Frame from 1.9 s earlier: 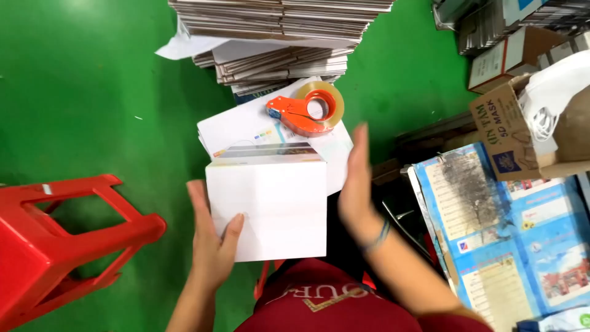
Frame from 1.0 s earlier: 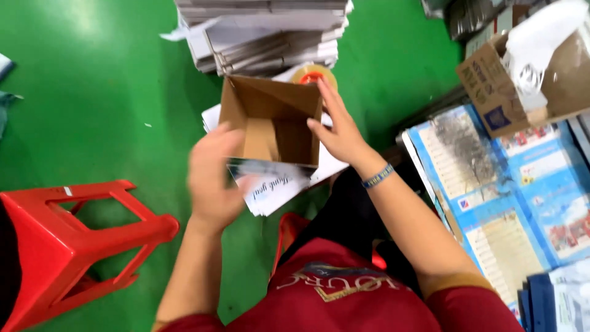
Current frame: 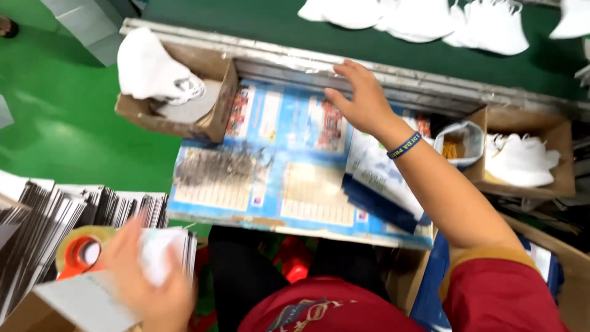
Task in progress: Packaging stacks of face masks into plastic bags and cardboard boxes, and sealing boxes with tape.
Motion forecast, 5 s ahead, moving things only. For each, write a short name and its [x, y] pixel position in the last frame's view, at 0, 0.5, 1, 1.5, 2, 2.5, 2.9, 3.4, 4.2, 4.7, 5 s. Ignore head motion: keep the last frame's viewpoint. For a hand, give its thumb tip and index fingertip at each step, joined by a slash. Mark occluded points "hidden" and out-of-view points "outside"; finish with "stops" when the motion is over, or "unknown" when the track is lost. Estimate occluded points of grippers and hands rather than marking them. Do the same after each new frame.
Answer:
stack of white face masks: [339, 11] [354, 7] [334, 135] [313, 221] [325, 264] [366, 287] [346, 248] [331, 231] hidden hidden hidden
white and blue plastic mask bag: [392, 175] [392, 175] [392, 175] [392, 175] [392, 175] [401, 198] [390, 215] [384, 203] [356, 305] [340, 262] [343, 235]
left hand: [170, 243]/[139, 223] [350, 19]/[327, 6] [311, 151]/[317, 120] [296, 234]/[291, 196] [313, 254]/[317, 222] [364, 281]/[363, 265] [342, 239]/[352, 225] [336, 223]/[338, 215] [344, 325]/[352, 320] [335, 262]/[330, 255] [321, 228]/[314, 222]
right hand: [326, 98]/[332, 70] [348, 54]/[362, 27] [329, 157]/[330, 132] [311, 234]/[305, 218] [391, 243]/[394, 234] [392, 224]/[389, 213] [380, 231]/[371, 223] [346, 240]/[347, 216] [348, 311]/[339, 288] [356, 257]/[356, 256] [373, 222]/[370, 222]

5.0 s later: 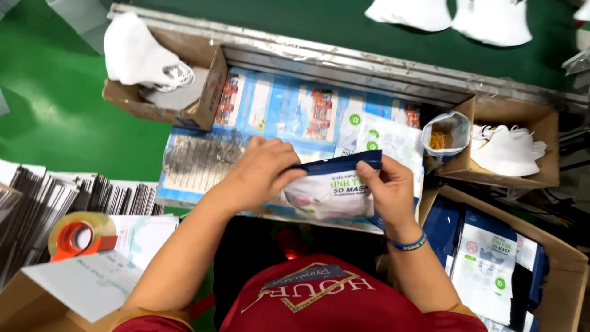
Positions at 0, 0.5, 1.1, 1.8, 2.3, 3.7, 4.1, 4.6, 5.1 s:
stack of white face masks: [408, 12] [408, 12] outside [291, 182] [314, 243] [324, 205] [311, 206] [320, 209] [310, 200]
white and blue plastic mask bag: [332, 187] [272, 116] [253, 122] stops
white and blue plastic mask bag: [392, 148] [392, 148] [392, 148] [392, 148] [392, 148] [391, 179] [356, 178] [366, 194] [361, 184]
left hand: [301, 177]/[294, 171] [260, 78]/[254, 58] outside [284, 189]/[278, 159] [290, 236]/[300, 208] [327, 188]/[331, 175] [309, 186]/[313, 172] [319, 191]/[327, 179] [320, 191]/[326, 186]
right hand: [356, 169]/[354, 170] [352, 77]/[357, 52] outside [294, 195]/[294, 168] [337, 198]/[337, 186] [356, 179]/[356, 161] [349, 191]/[349, 171] [354, 188]/[347, 175] [331, 202]/[334, 174]

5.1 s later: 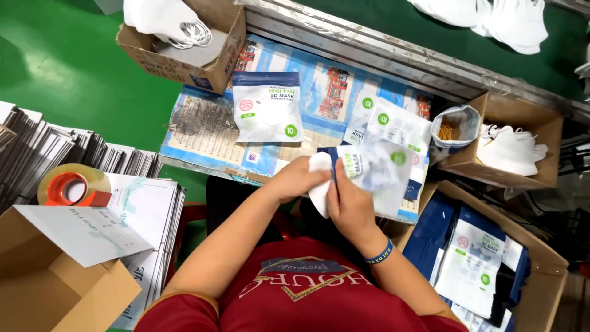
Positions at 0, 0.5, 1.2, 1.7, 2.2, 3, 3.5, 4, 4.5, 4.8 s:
stack of white face masks: hidden hidden hidden hidden hidden outside outside outside outside [359, 94]
white and blue plastic mask bag: [369, 173] [333, 227] [343, 210] [348, 219] [363, 213] [311, 183] [275, 90] [279, 78] stops
left hand: [329, 175]/[335, 172] [334, 251]/[338, 249] [334, 204]/[332, 185] [336, 213]/[327, 205] [339, 209]/[332, 199] [308, 144]/[294, 141] [290, 132]/[290, 98] [367, 66]/[367, 28] outside [330, 121]/[333, 88]
right hand: [341, 184]/[346, 156] [328, 248]/[317, 230] [356, 209]/[364, 204] [360, 213]/[362, 206] [376, 210]/[375, 206] [347, 144]/[348, 154] [292, 104]/[312, 87] [501, 13]/[528, 8] [449, 3]/outside [359, 122]/[358, 90]

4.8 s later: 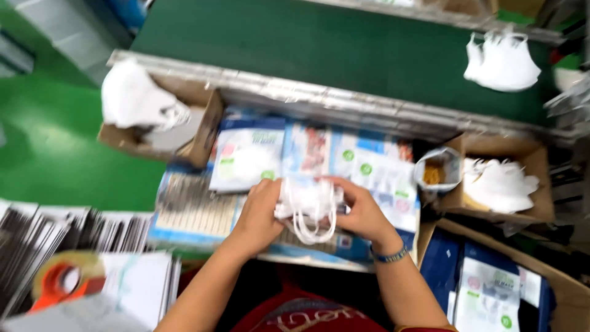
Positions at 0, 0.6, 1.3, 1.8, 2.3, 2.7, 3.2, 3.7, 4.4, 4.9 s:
stack of white face masks: [309, 203] [300, 253] [342, 315] [345, 322] [309, 287] [297, 266] hidden hidden hidden hidden
white and blue plastic mask bag: [387, 189] [387, 189] [366, 210] [370, 205] [361, 236] [366, 233] [325, 231] [329, 270] [278, 216] [240, 150]
left hand: [294, 214]/[292, 183] [281, 263]/[274, 225] [337, 305]/[337, 275] [337, 311]/[339, 293] [305, 269]/[317, 255] [308, 250]/[315, 240] [315, 248]/[325, 243] [303, 308]/[301, 296] [238, 190]/[238, 188] [268, 190]/[253, 162]
right hand: [322, 214]/[318, 180] [302, 250]/[306, 231] [351, 267]/[351, 253] [356, 254]/[355, 235] [354, 256]/[341, 244] [318, 265]/[321, 239] [302, 276]/[297, 253] [339, 280]/[336, 264] [288, 184]/[292, 191] [338, 240]/[363, 211]

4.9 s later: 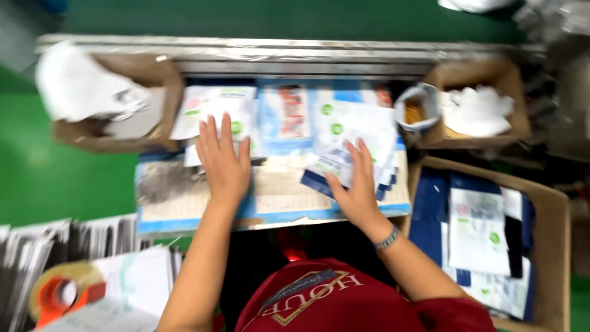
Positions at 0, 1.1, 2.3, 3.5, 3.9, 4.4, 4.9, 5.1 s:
stack of white face masks: hidden outside [288, 208] [308, 246] [342, 245] [319, 223] [299, 204] hidden
white and blue plastic mask bag: [348, 148] [353, 154] [353, 154] [353, 154] [354, 153] [351, 186] [335, 196] [329, 220]
left hand: [252, 143]/[232, 117] [289, 127]/[283, 110] [284, 217]/[269, 185] [304, 238]/[303, 218] [346, 242]/[343, 229] [311, 215]/[322, 201] [310, 204]/[312, 193] [318, 227]/[329, 209]
right hand: [329, 175]/[348, 143] [361, 4]/outside [287, 205]/[286, 183] [351, 206]/[352, 202] [351, 195]/[350, 185] [348, 197]/[339, 192] [311, 231]/[306, 203] [311, 268]/[293, 248]

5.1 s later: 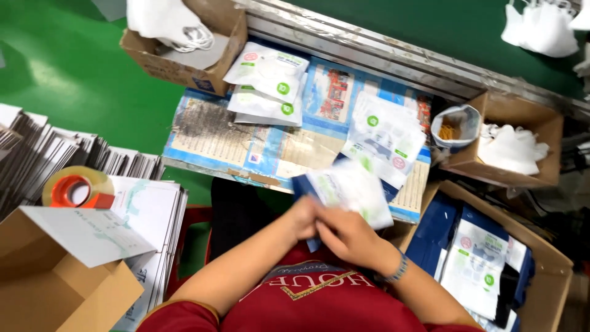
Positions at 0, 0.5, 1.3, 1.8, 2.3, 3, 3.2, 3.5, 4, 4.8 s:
stack of white face masks: [541, 28] [541, 28] [541, 28] [541, 28] outside outside [390, 18] [323, 139] [317, 176] [349, 234]
white and blue plastic mask bag: [346, 196] [350, 234] [346, 215] [302, 82] [271, 64] stops
left hand: [333, 199]/[347, 188] [332, 240]/[327, 239] [335, 197]/[330, 192] [304, 53]/[285, 46] [294, 70]/[284, 34] [371, 5]/outside [364, 73]/[352, 41] [306, 165]/[302, 127] [301, 184]/[297, 150] [347, 231]/[352, 219]
right hand: [322, 227]/[312, 201] [348, 232]/[346, 221] [356, 193]/[354, 193] [337, 48]/[347, 45] [469, 12]/[504, 7] outside [379, 75]/[376, 60] [318, 170]/[316, 143] [309, 194]/[309, 177] [374, 185]/[377, 179]

